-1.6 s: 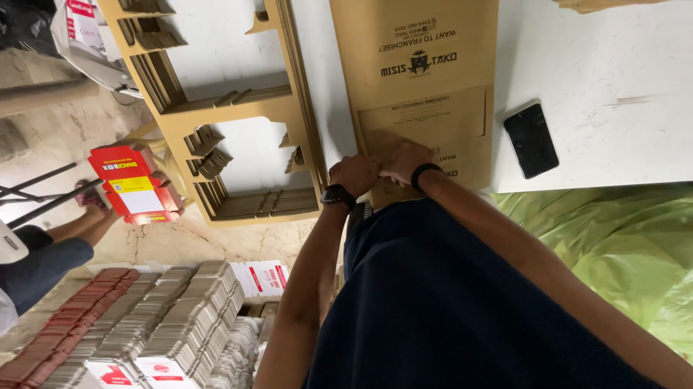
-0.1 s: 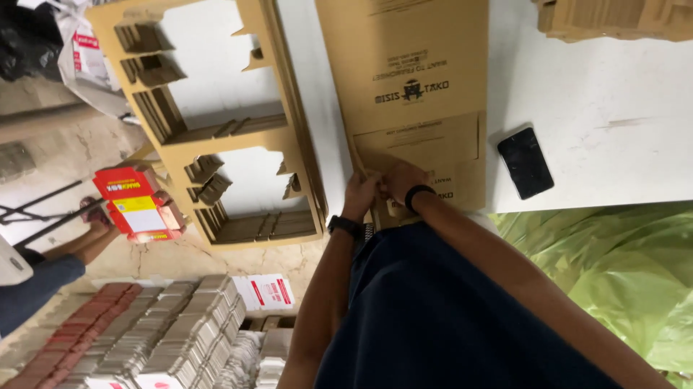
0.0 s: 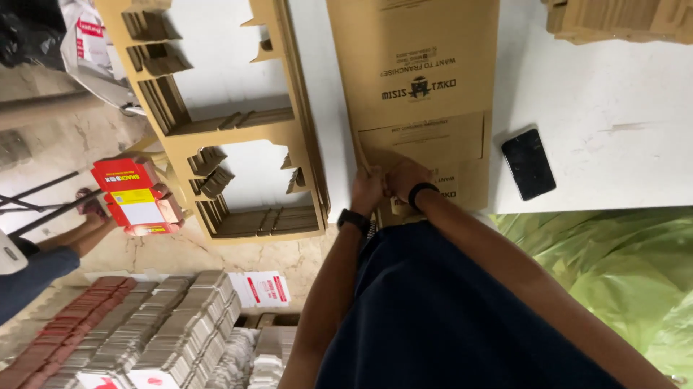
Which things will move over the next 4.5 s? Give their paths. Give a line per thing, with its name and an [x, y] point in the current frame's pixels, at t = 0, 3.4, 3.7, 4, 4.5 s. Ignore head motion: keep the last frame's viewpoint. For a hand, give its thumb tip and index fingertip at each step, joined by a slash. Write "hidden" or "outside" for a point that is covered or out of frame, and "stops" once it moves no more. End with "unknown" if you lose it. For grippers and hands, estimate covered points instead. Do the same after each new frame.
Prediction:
left hand: [382, 172]/[379, 173] [470, 160]/[434, 115] [400, 167]/[425, 177] [465, 168]/[439, 118] [469, 163]/[437, 119]

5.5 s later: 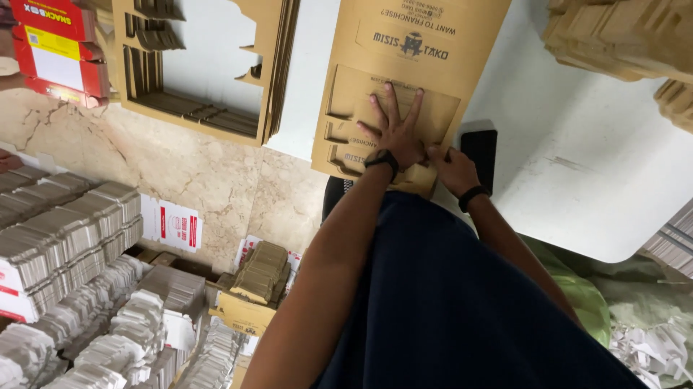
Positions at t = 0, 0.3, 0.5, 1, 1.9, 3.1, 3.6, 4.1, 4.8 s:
stack of brown die-cut cardboard sheets: [409, 52] [412, 52] [415, 49] [411, 43] [415, 45] [422, 42] [419, 45] [407, 37] [408, 41]
bunch of brown Misis Tako box blanks: [390, 124] [390, 124] [392, 121] [393, 117] [393, 125] [402, 116] [390, 115] [383, 117] [388, 123]
left hand: [424, 148]/[421, 90] [415, 169]/[419, 106] [416, 166]/[419, 105] [410, 166]/[417, 103] [418, 147]/[421, 105] [436, 140]/[423, 80] [435, 123]/[423, 81] [425, 125]/[414, 87] [409, 171]/[406, 139]
right hand: [427, 147]/[442, 166] [424, 163]/[433, 175] [417, 152]/[426, 156] [416, 149]/[411, 152] [421, 148]/[437, 154] [435, 142]/[444, 149] [447, 134]/[452, 137] [462, 111]/[455, 126] [461, 112]/[450, 118]

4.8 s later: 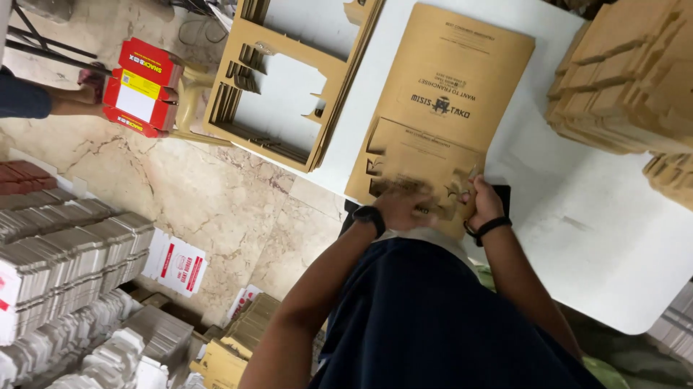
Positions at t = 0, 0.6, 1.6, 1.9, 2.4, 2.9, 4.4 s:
stack of brown die-cut cardboard sheets: [439, 111] [441, 115] [449, 108] [443, 119] [434, 124] [440, 141] [447, 118]
bunch of brown Misis Tako box blanks: [417, 173] [416, 201] [433, 214] [630, 328] outside outside outside
left hand: [434, 213]/[433, 186] [429, 189]/[432, 179] [431, 167]/[419, 163] [414, 199]/[408, 199] [397, 216]/[392, 212] [438, 179]/[423, 177] [511, 57]/[510, 60]
right hand: [480, 172]/[468, 176] [428, 224]/[428, 227] [445, 235]/[454, 236] [614, 342]/[653, 356] outside outside [462, 188]/[466, 182]

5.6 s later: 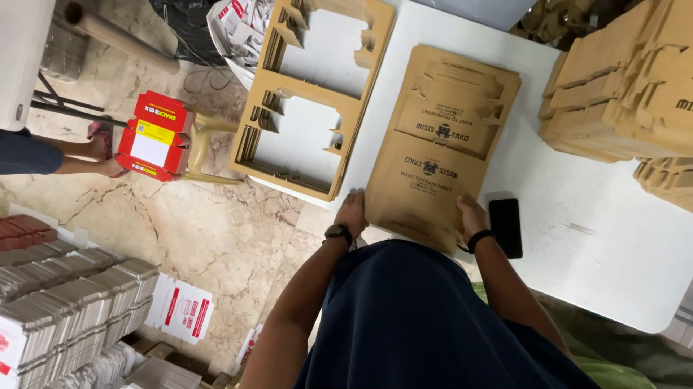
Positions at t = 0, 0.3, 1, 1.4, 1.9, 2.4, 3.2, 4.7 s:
left hand: [369, 228]/[363, 193] [369, 226]/[365, 193] [374, 224]/[367, 194] [382, 198]/[376, 194] [380, 197]/[376, 194] [394, 210]/[391, 206] [374, 210]/[378, 211] [409, 219]/[407, 226]
right hand: [451, 190]/[464, 194] [463, 192]/[491, 179] [467, 166]/[481, 160] [446, 182]/[452, 184] [374, 209]/[377, 209] [401, 213]/[401, 211] [402, 214]/[411, 226] [409, 217]/[427, 227]

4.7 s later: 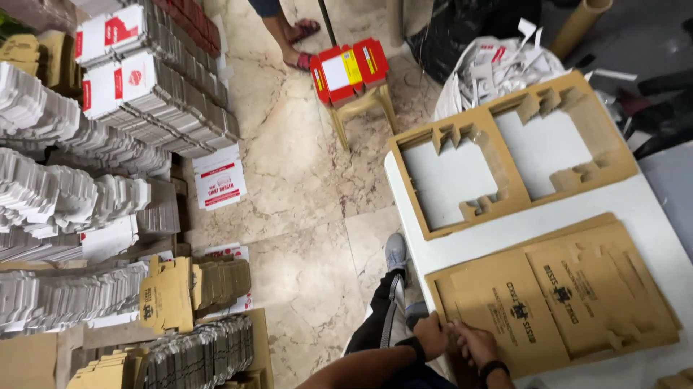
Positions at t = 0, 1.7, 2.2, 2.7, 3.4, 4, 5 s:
stack of brown die-cut cardboard sheets: [547, 300] [535, 296] [533, 301] [522, 302] stops
left hand: [448, 316]/[438, 318] [479, 344]/[501, 336] [485, 301]/[502, 299] [476, 297]/[482, 297] [508, 274]/[495, 262] [492, 267]/[477, 256] [475, 257]/[471, 250]

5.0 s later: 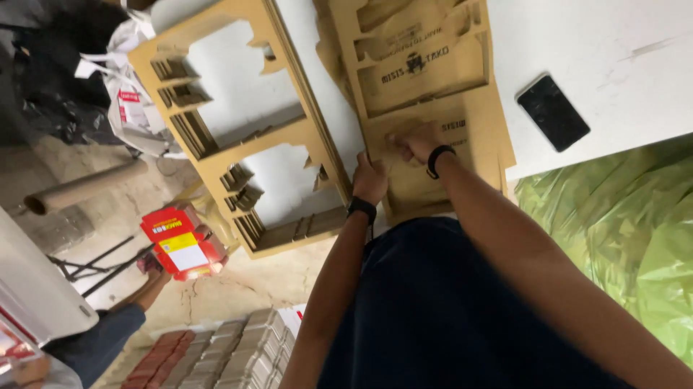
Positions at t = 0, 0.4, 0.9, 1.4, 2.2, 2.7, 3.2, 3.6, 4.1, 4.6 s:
left hand: [379, 161]/[371, 155] [383, 167]/[375, 168] [390, 176]/[380, 172] [388, 182]/[375, 181] [402, 180]/[401, 182] [395, 160]/[385, 167] [392, 157]/[377, 160] [403, 155]/[397, 150] [374, 159]/[366, 158] [381, 160]/[367, 153]
right hand: [396, 142]/[401, 155] [391, 170]/[399, 180] [401, 171]/[410, 176] [387, 166]/[396, 172] [391, 164]/[408, 167] [403, 177]/[415, 182] [406, 158]/[409, 170] [406, 158]/[419, 169] [455, 135]/[459, 140] [478, 117]/[488, 111]

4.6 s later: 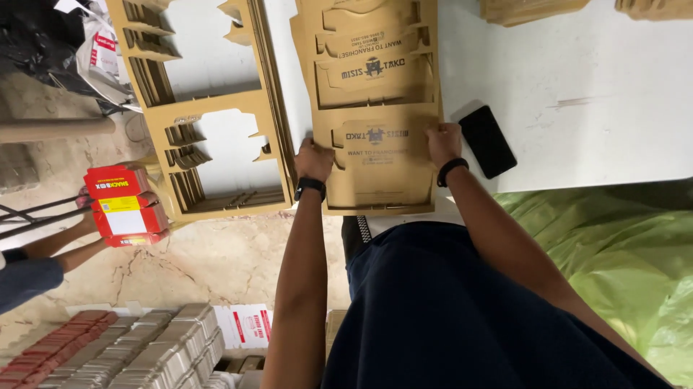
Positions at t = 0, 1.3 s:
left hand: [330, 154]/[319, 145] [410, 135]/[348, 112]
right hand: [424, 133]/[434, 130] [411, 135]/[431, 144]

